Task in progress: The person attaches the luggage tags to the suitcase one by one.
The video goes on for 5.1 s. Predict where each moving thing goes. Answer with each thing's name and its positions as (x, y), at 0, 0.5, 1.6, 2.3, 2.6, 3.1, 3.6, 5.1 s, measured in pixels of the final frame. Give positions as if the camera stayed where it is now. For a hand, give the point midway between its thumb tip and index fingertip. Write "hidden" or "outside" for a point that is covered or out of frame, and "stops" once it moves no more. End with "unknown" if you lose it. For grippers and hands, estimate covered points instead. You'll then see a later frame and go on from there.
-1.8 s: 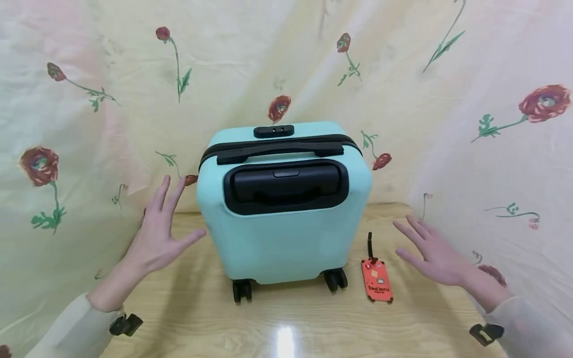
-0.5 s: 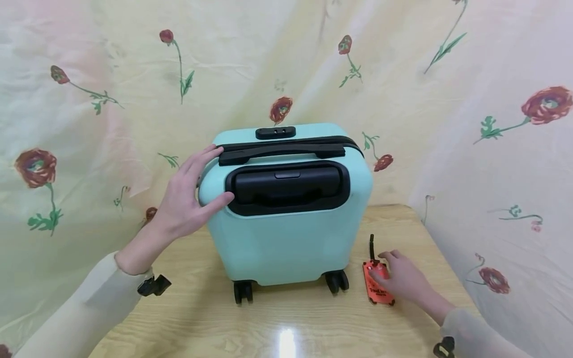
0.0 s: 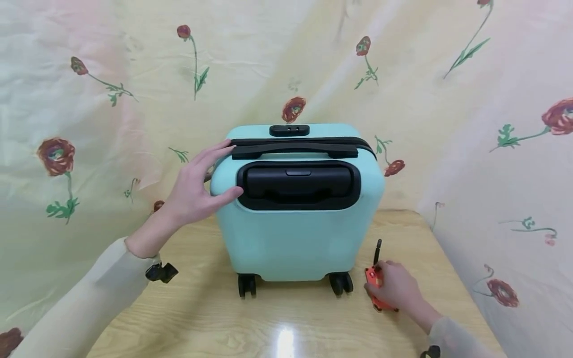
orange luggage tag with black strap: (380, 288) (382, 280) (437, 211) (403, 196) (389, 194) (371, 177) (360, 167) (312, 190)
left hand: (247, 168) (248, 165) (246, 165) (247, 164) (247, 165) (248, 156) (293, 130) (307, 128)
right hand: (382, 278) (385, 272) (436, 199) (389, 184) (369, 184) (353, 166) (340, 161) (321, 150)

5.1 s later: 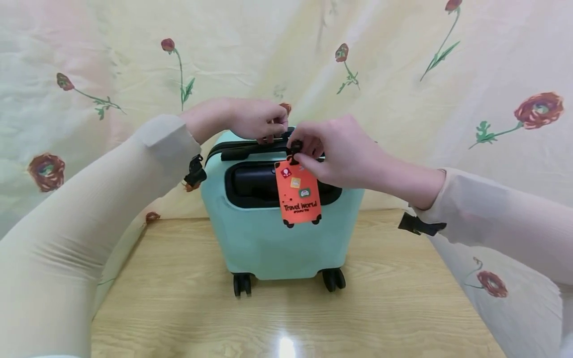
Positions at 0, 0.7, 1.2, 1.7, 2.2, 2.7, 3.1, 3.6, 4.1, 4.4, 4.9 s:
orange luggage tag with black strap: (298, 192) (291, 177) (293, 179) (295, 181) (297, 183) (300, 185) (299, 186) (309, 179) (302, 178) stops
left hand: (292, 132) (294, 129) (296, 133) (299, 135) (303, 133) (304, 138) (305, 138) (303, 137) stops
right hand: (305, 153) (303, 124) (302, 123) (300, 129) (304, 131) (304, 133) (305, 134) (301, 131) stops

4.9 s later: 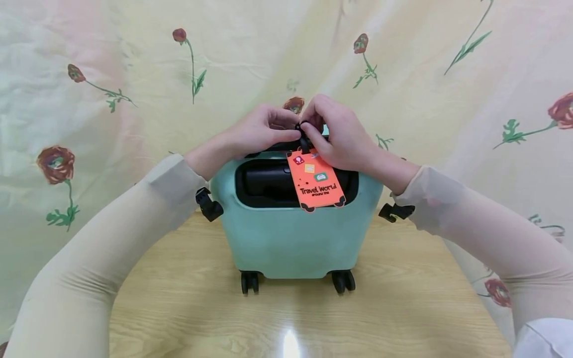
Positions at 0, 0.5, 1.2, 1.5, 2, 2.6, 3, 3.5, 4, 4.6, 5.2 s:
orange luggage tag with black strap: (316, 180) (315, 180) (310, 178) (309, 177) stops
right hand: (312, 124) (316, 124) (318, 122) (316, 126) (321, 118) (318, 122) (320, 114) (314, 123) (314, 130) stops

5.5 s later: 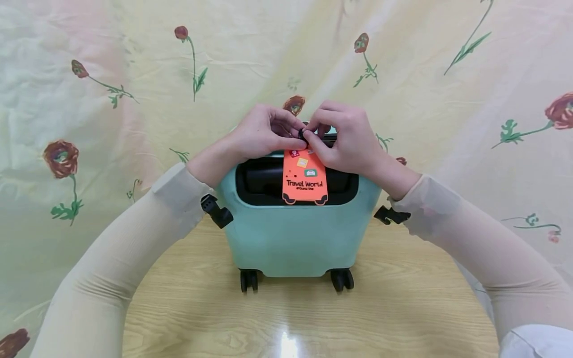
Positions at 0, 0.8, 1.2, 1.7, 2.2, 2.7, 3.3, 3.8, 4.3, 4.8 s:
left hand: (315, 138) (314, 133) (312, 136) (316, 139) (315, 141) (314, 133) (317, 132) (317, 137) (312, 124) (319, 129)
right hand: (315, 133) (318, 128) (312, 131) (313, 128) (311, 127) (312, 129) (316, 126) (316, 123) (314, 105) (316, 108)

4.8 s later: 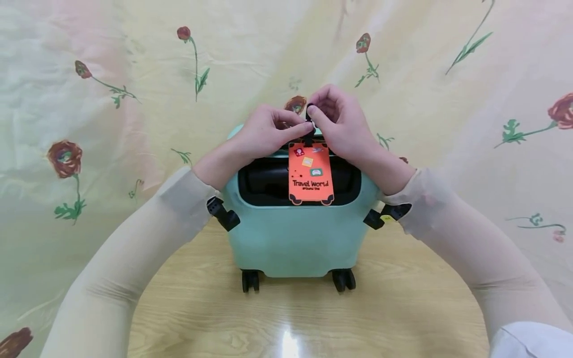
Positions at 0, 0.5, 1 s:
right hand: (317, 107) (328, 100) (319, 107)

